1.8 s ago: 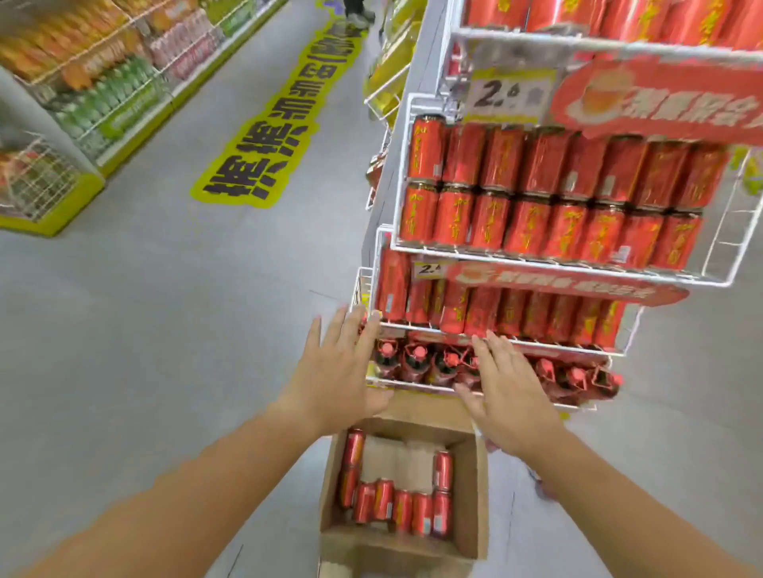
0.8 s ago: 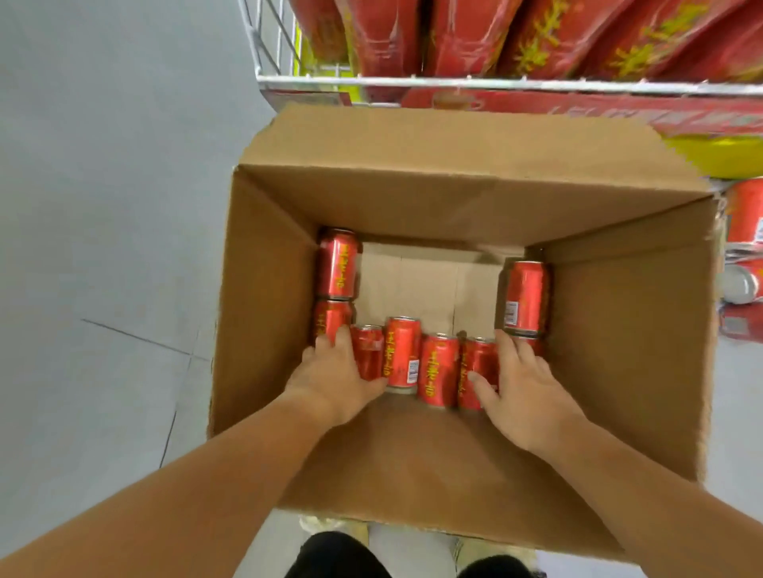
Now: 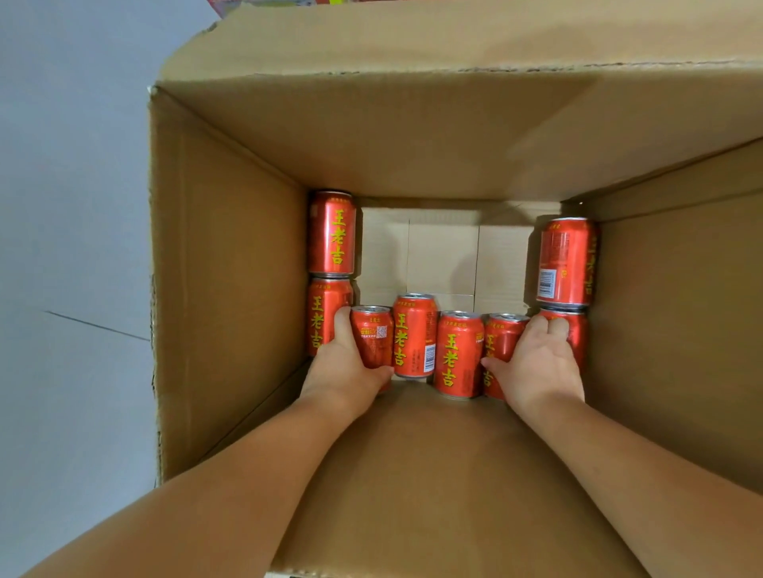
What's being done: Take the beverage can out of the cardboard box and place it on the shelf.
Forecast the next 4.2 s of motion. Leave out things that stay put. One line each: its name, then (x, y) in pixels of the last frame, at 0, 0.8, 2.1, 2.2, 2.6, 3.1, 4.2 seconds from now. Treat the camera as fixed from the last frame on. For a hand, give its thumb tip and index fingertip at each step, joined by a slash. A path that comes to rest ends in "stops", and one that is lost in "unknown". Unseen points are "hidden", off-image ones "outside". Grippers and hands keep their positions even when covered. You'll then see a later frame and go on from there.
left hand: (392, 368)/(349, 301) (394, 367)/(363, 294) unknown
right hand: (484, 359)/(529, 323) (493, 353)/(521, 302) unknown

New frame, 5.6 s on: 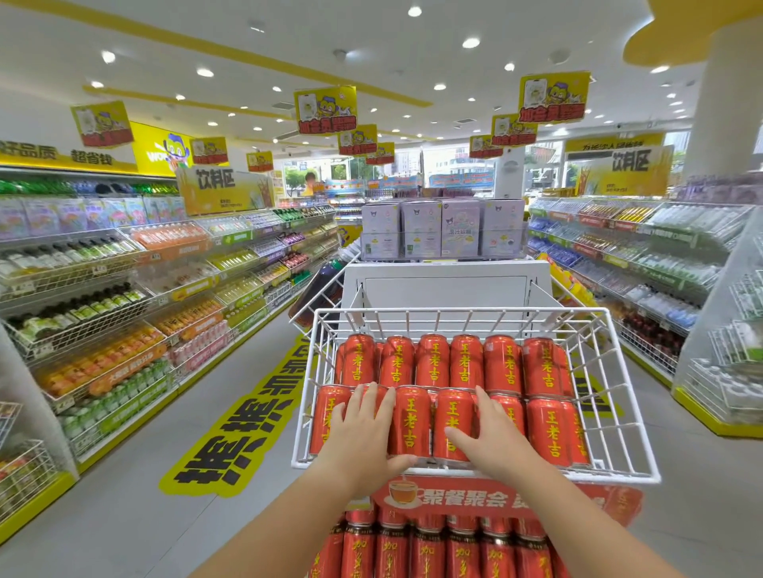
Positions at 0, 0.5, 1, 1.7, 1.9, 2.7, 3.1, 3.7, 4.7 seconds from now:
left hand: (418, 453)/(391, 382) (337, 551)/(331, 456) outside outside outside outside outside outside outside
right hand: (445, 423)/(477, 379) (402, 503)/(446, 439) outside outside outside outside outside outside outside

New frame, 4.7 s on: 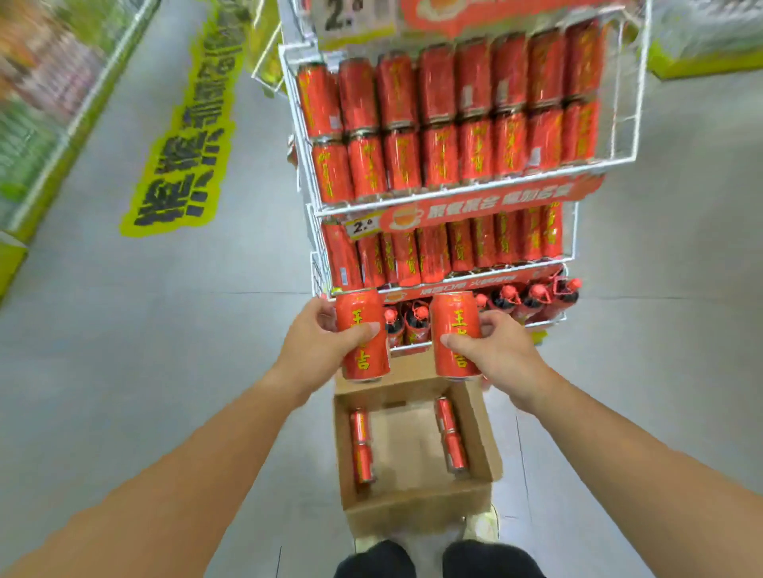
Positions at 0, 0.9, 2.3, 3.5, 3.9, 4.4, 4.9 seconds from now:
red herbal tea can: (362, 335) outside outside outside outside stops
red herbal tea can: (457, 335) outside outside outside stops
left hand: (376, 331)/(343, 323) outside outside outside outside outside outside
right hand: (441, 339)/(459, 327) outside outside outside outside outside outside

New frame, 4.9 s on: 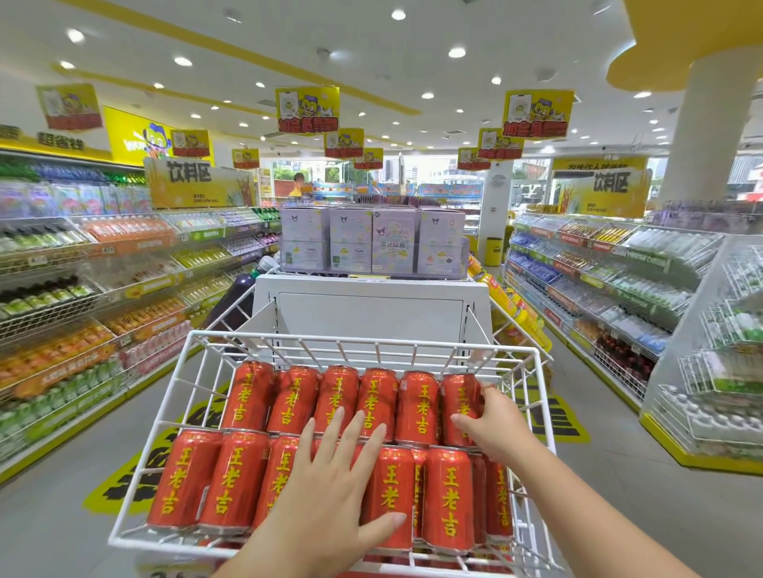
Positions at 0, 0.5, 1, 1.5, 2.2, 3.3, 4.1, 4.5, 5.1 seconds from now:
left hand: (402, 513)/(373, 445) (385, 520)/(359, 454) outside/(304, 488) outside outside outside outside outside outside
right hand: (453, 414)/(465, 401) (454, 417)/(487, 389) (406, 467)/(448, 419) outside outside outside outside outside outside

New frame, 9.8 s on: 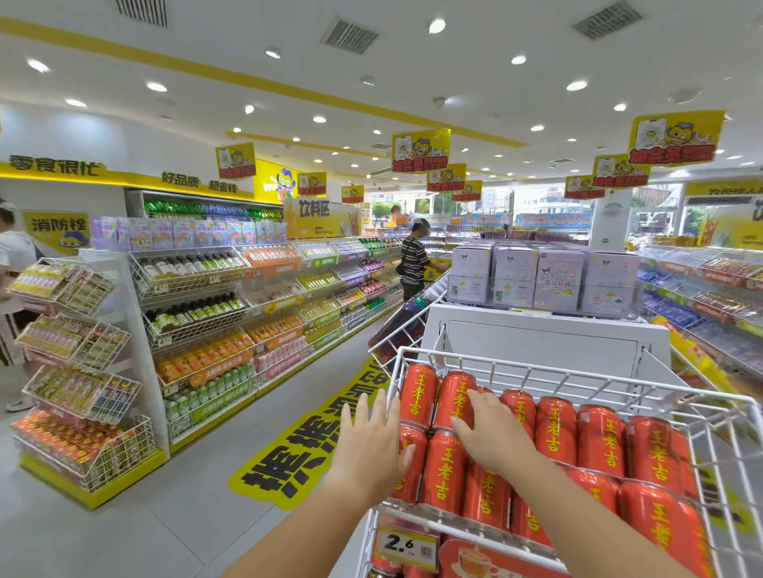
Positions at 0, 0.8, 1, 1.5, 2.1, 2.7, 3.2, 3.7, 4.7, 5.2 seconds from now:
left hand: (414, 439)/(394, 391) outside/(318, 569) outside outside outside outside outside outside outside outside
right hand: (452, 414)/(470, 387) outside/(414, 573) outside outside outside outside outside outside outside outside

